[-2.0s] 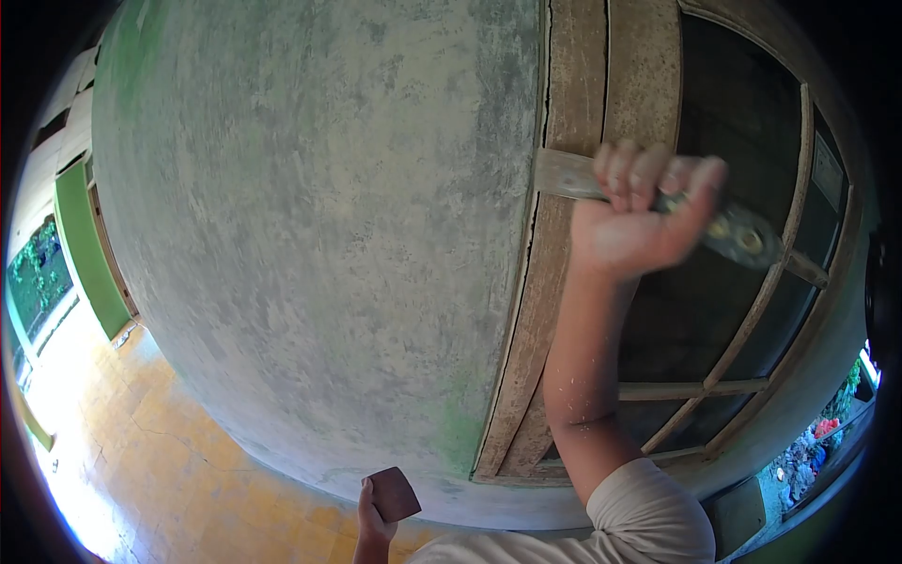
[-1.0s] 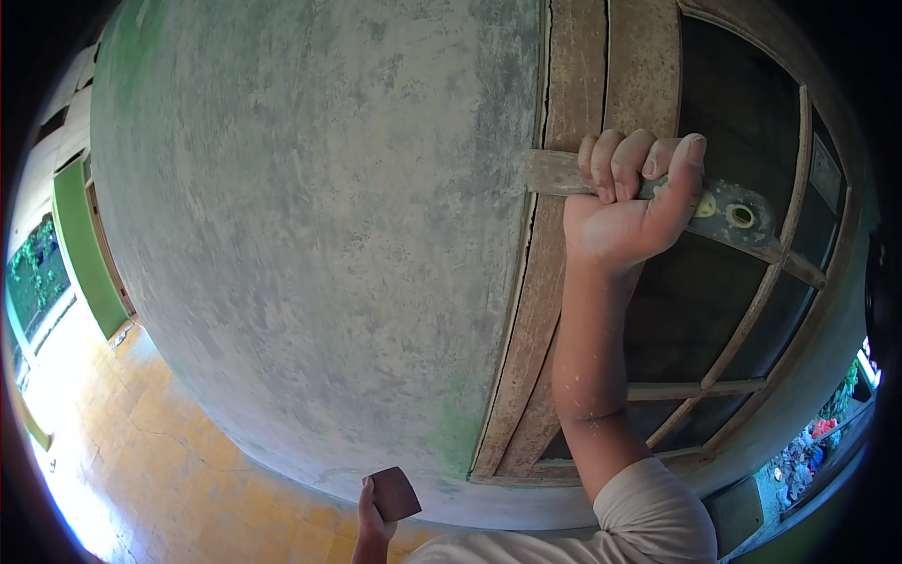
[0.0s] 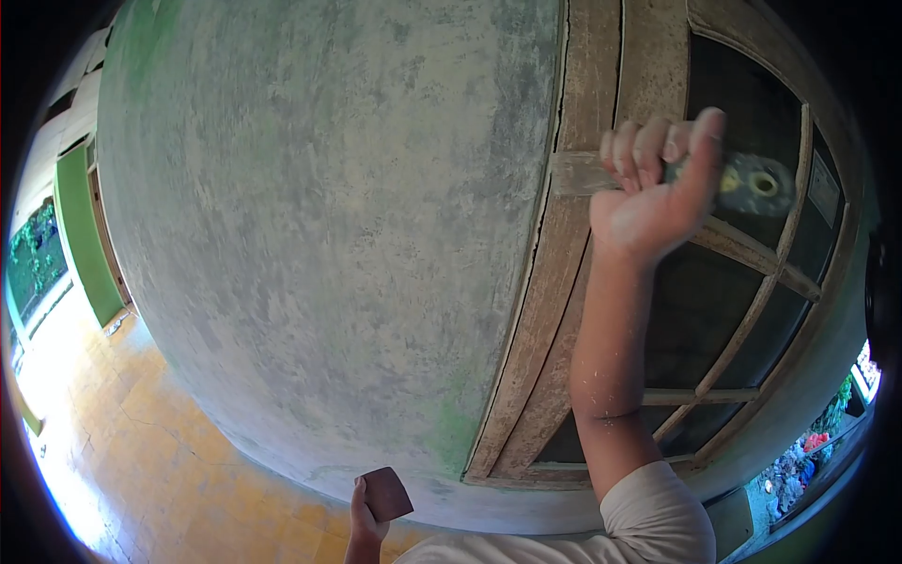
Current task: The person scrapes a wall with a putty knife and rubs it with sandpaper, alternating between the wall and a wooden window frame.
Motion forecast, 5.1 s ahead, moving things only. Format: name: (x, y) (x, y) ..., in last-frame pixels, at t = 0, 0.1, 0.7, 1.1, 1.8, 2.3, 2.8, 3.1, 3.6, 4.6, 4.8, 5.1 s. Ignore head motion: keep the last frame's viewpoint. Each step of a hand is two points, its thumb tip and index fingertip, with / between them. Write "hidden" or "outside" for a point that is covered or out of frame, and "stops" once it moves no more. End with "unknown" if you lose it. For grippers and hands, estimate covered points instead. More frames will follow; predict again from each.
putty knife with green handle: (669, 176) (680, 181) (672, 179) (650, 168) (651, 162) (603, 310) outside (524, 538) outside (329, 544) (298, 498) (241, 445)
brown sandpaper piece: (386, 495) (385, 496) (384, 496) (386, 496) (387, 499) (378, 518) outside outside outside (146, 494) (144, 448) (153, 421)
left hand: (358, 479)/(371, 475) (358, 480)/(370, 475) (357, 481)/(371, 475) (359, 481)/(372, 476) (360, 483)/(373, 478) (355, 502)/(366, 499) (333, 554)/(345, 548) outside outside (139, 486)/(143, 484) (139, 440)/(143, 438) (148, 412)/(154, 412)
right hand: (725, 125)/(680, 161) (731, 123)/(686, 164) (714, 114)/(673, 157) (692, 105)/(656, 157) (674, 91)/(647, 151) (617, 317)/(593, 284) outside outside/(526, 557) outside (321, 520)/(322, 533) (292, 481)/(294, 495) (235, 436)/(242, 448)

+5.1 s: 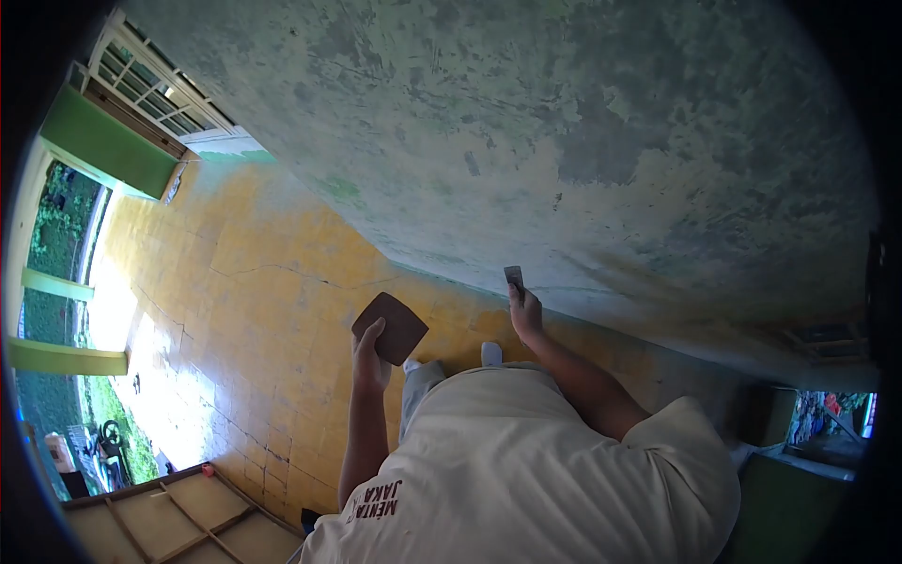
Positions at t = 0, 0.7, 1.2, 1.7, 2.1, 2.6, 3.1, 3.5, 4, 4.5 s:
putty knife with green handle: (519, 296) (473, 276) (484, 271) (492, 264) (484, 271) (492, 253) (489, 237) (489, 238) (466, 224) (461, 246)
brown sandpaper piece: (389, 329) (327, 261) (353, 245) (371, 232) (365, 214) (366, 226) stops
left hand: (377, 321)/(377, 309) (322, 250)/(330, 241) (347, 233)/(358, 225) (367, 219)/(379, 213) (361, 202)/(374, 195) (364, 213)/(375, 208) stops
right hand: (512, 286)/(513, 298) (484, 249)/(474, 272) (493, 242)/(484, 267) (493, 241)/(486, 267) (490, 242)/(481, 266) (495, 230)/(483, 257) (495, 215)/(482, 243) (494, 214)/(481, 242) (469, 201)/(456, 229) (463, 219)/(458, 249)

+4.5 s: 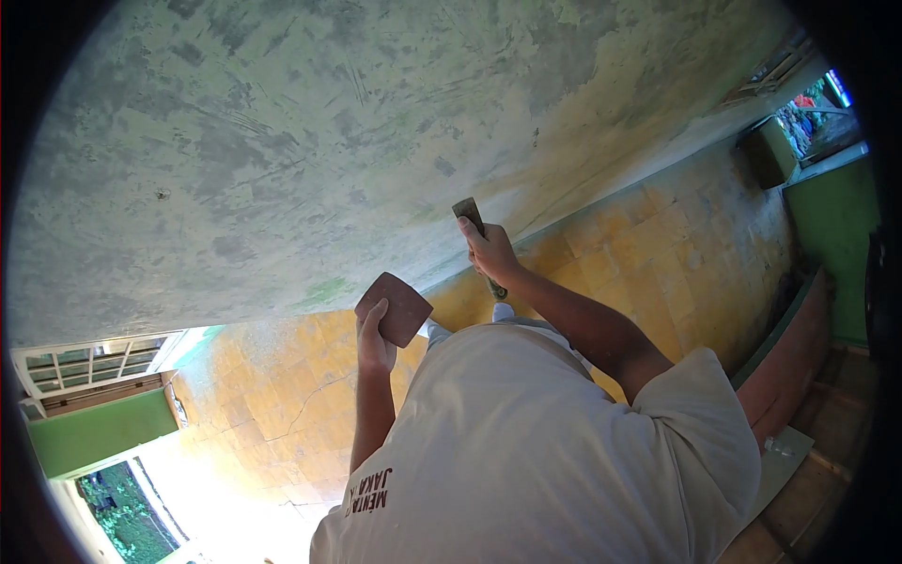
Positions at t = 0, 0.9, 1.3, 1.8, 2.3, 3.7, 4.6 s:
putty knife with green handle: (481, 245) (479, 253) (481, 243) (483, 253) (483, 258) (443, 243) (467, 240)
brown sandpaper piece: (393, 309) (394, 312) (394, 315) (396, 314) (396, 315) (390, 325) (387, 336)
left hand: (381, 302)/(382, 285) (382, 304)/(383, 290) (383, 307)/(383, 293) (384, 307)/(386, 293) (383, 308)/(384, 294) (380, 319)/(381, 304) (377, 329)/(378, 315)
right hand: (462, 222)/(480, 250) (457, 229)/(475, 257) (464, 221)/(474, 249) (463, 226)/(473, 248) (462, 231)/(475, 252) (426, 224)/(437, 250) (455, 210)/(464, 240)

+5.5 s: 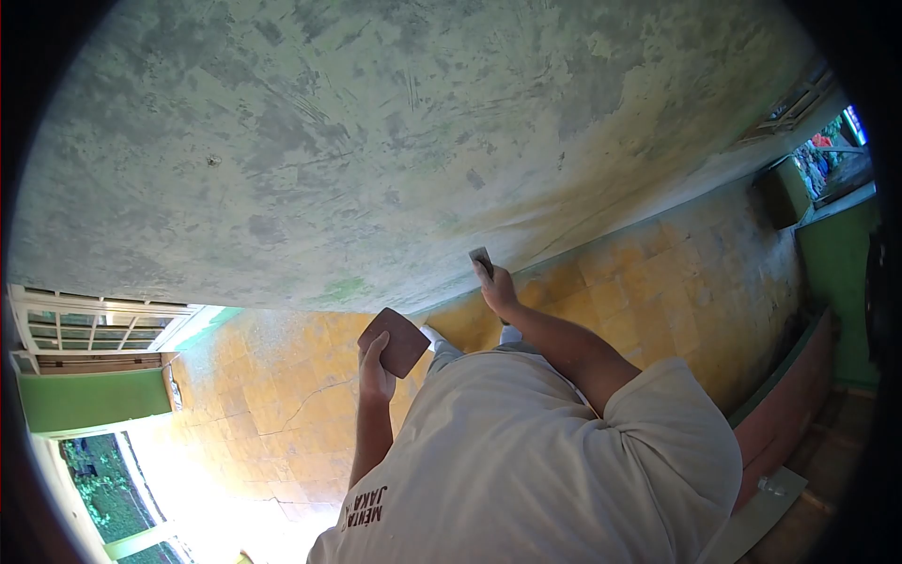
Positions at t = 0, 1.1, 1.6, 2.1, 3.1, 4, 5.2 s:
putty knife with green handle: (490, 283) (482, 277) (492, 278) (485, 280) (472, 264) (394, 280) (381, 281)
brown sandpaper piece: (395, 343) (395, 332) (398, 331) (404, 329) (365, 341) (304, 324) (289, 329)
left hand: (382, 335)/(383, 321) (384, 325)/(385, 310) (388, 324)/(389, 310) (393, 321)/(393, 307) (351, 335)/(350, 325) (299, 319)/(306, 310) (286, 326)/(295, 316)
right hand: (474, 256)/(480, 275) (468, 255)/(475, 273) (476, 257)/(481, 265) (470, 260)/(477, 266) (455, 247)/(465, 266) (377, 263)/(389, 288) (372, 256)/(380, 286)

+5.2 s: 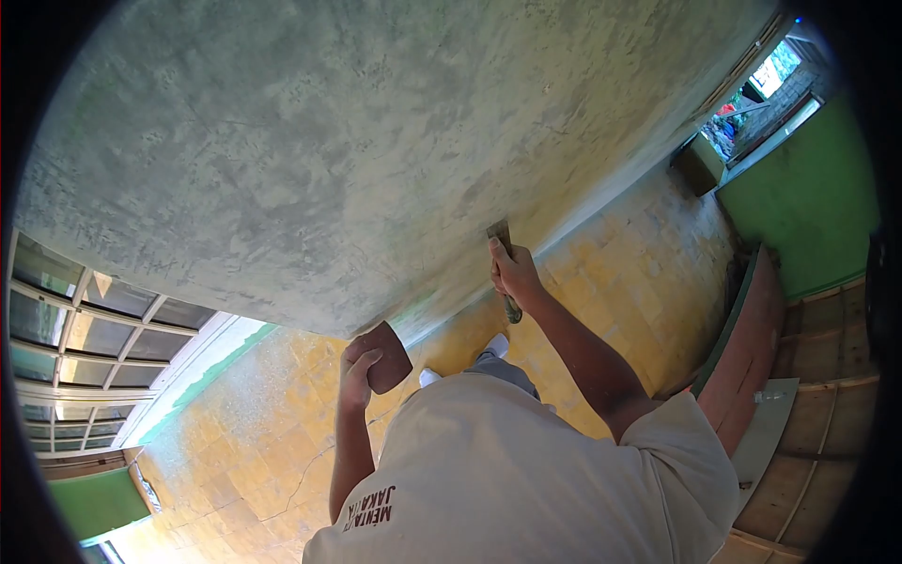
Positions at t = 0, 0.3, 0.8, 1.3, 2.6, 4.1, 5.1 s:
putty knife with green handle: (505, 269) (507, 289) (506, 261) (509, 292) (515, 401) (201, 419) (143, 444)
brown sandpaper piece: (381, 357) (383, 357) (384, 362) (385, 372) (436, 467) (331, 401) (328, 401)
left hand: (377, 354)/(383, 339) (379, 354)/(385, 344) (381, 360)/(389, 350) (381, 369)/(386, 356) (431, 463)/(429, 450) (325, 396)/(322, 381) (321, 396)/(316, 383)
right hand: (495, 246)/(500, 276) (492, 254)/(501, 284) (494, 236)/(502, 271) (491, 262)/(501, 295) (536, 410)/(529, 390) unknown

